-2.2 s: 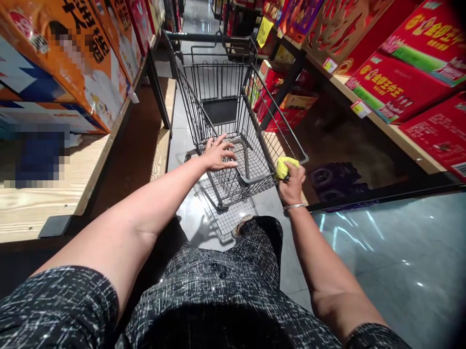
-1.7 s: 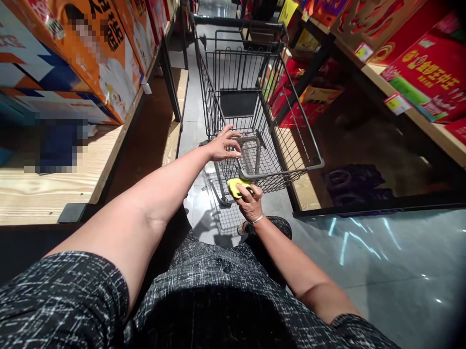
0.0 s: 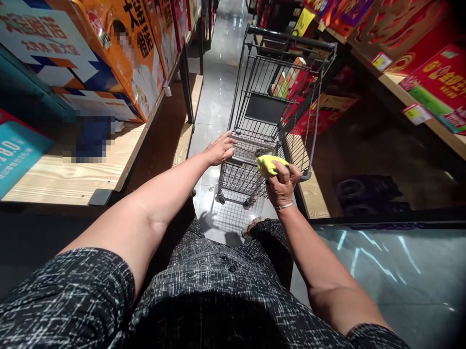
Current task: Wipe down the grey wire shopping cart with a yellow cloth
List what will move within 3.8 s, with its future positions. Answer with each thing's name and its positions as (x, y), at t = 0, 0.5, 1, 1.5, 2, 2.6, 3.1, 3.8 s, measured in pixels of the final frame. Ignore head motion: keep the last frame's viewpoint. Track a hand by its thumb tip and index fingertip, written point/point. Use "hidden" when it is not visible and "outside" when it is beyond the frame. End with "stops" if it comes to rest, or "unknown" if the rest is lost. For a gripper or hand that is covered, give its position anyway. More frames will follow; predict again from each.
yellow cleaning cloth: (270, 165) (243, 193) (245, 158) (290, 168) (265, 169) (242, 183) (242, 181) (237, 187)
left hand: (234, 151)/(233, 157) (233, 151)/(239, 151) (233, 153)/(239, 150) (243, 168)/(243, 159) (231, 180)/(234, 155) (230, 168)/(232, 149) (222, 159)/(224, 136) (241, 161)/(245, 147)
right hand: (266, 175)/(259, 171) (244, 199)/(238, 197) (249, 168)/(240, 160) (291, 180)/(286, 165) (272, 179)/(261, 167) (242, 191)/(235, 190) (244, 191)/(238, 189) (239, 195)/(233, 195)

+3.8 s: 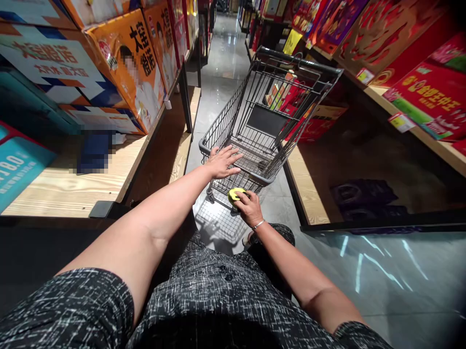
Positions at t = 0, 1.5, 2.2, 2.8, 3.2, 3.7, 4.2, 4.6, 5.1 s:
yellow cleaning cloth: (237, 195) (285, 137) (233, 171) (228, 189) (239, 180) (225, 178) (258, 151) (268, 142) (262, 146)
left hand: (240, 169)/(243, 155) (243, 168)/(246, 162) (226, 150)/(232, 151) (225, 151)/(228, 161) (223, 152)/(226, 162) (222, 148)/(227, 160) (226, 157)/(227, 162) (243, 173)/(242, 159) (229, 170)/(225, 170)
right hand: (239, 203)/(232, 203) (285, 143)/(282, 139) (234, 181)/(227, 179) (230, 196)/(224, 196) (241, 189)/(234, 181) (233, 187)/(221, 177) (261, 151)/(255, 149) (271, 144)/(267, 142) (267, 151)/(261, 144)

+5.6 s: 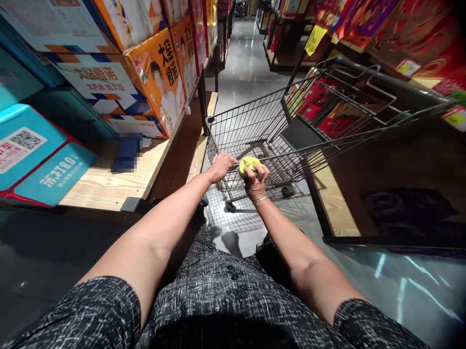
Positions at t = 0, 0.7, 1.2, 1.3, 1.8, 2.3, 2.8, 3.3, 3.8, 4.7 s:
grey wire shopping cart: (284, 138) (279, 139) (280, 138) (278, 138) (283, 135) (279, 133) (281, 135) (279, 139) (278, 141) (271, 140)
yellow cleaning cloth: (248, 166) (239, 180) (241, 182) (239, 187) (271, 149) (242, 181) (283, 150) (225, 149) (233, 163) (242, 181)
left hand: (234, 156)/(239, 166) (233, 156)/(238, 164) (226, 151)/(230, 161) (224, 149)/(227, 160) (227, 147)/(229, 157) (240, 150)/(241, 158) (226, 143)/(231, 154) (220, 142)/(224, 141) (229, 158)/(228, 151) (222, 147)/(223, 155)
right hand: (249, 177)/(242, 169) (242, 187)/(234, 185) (244, 190)/(237, 187) (243, 193)/(236, 191) (266, 160)/(262, 151) (244, 187)/(238, 186) (283, 157)/(282, 148) (233, 156)/(224, 148) unknown

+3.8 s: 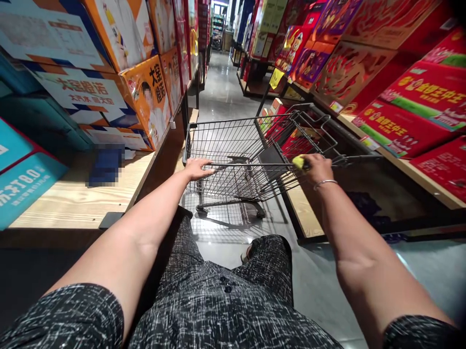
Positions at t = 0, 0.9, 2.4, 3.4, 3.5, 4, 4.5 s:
yellow cleaning cloth: (218, 174) (226, 191) (267, 171) (295, 161) (308, 160) (241, 157) (291, 163)
left hand: (214, 170)/(214, 163) (208, 160)/(209, 167) (201, 155)/(201, 162) (226, 170)/(226, 162) (227, 170)/(227, 162) (223, 171)/(225, 162) (217, 154)/(217, 160)

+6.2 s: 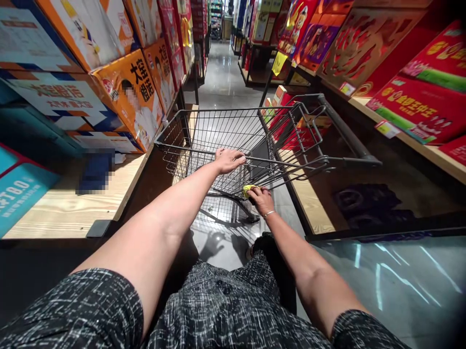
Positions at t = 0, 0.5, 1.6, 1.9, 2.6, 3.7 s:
grey wire shopping cart: (249, 148) (250, 151) (241, 153) (242, 153) (240, 157) (233, 155)
yellow cleaning cloth: (250, 190) hidden (318, 161) (321, 159) (277, 176) (239, 172)
left hand: (246, 158)/(245, 159) (247, 160)/(245, 159) (247, 157)/(247, 163) (249, 159)/(248, 161) (232, 153)/(227, 148) (242, 169)/(245, 168)

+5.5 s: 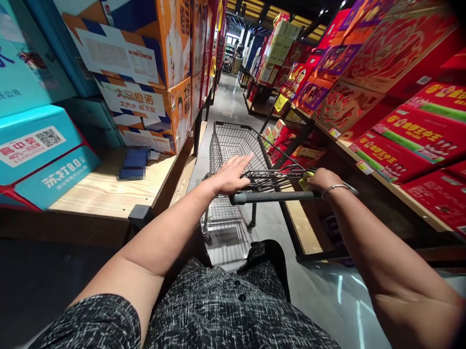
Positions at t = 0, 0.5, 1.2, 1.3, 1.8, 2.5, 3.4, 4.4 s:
grey wire shopping cart: (251, 170) (243, 170) (252, 173) (252, 171) (263, 173) (257, 168) (258, 160) (256, 164)
yellow cleaning cloth: hidden (256, 176) (252, 192) (270, 193) (323, 189) (302, 189) hidden (285, 178)
left hand: (246, 181)/(253, 155) (249, 170)/(250, 147) (233, 174)/(247, 168) (229, 173)/(245, 166) (243, 167)/(247, 153) (234, 172)/(226, 170) (296, 203)/(295, 189) (268, 188)/(257, 182)

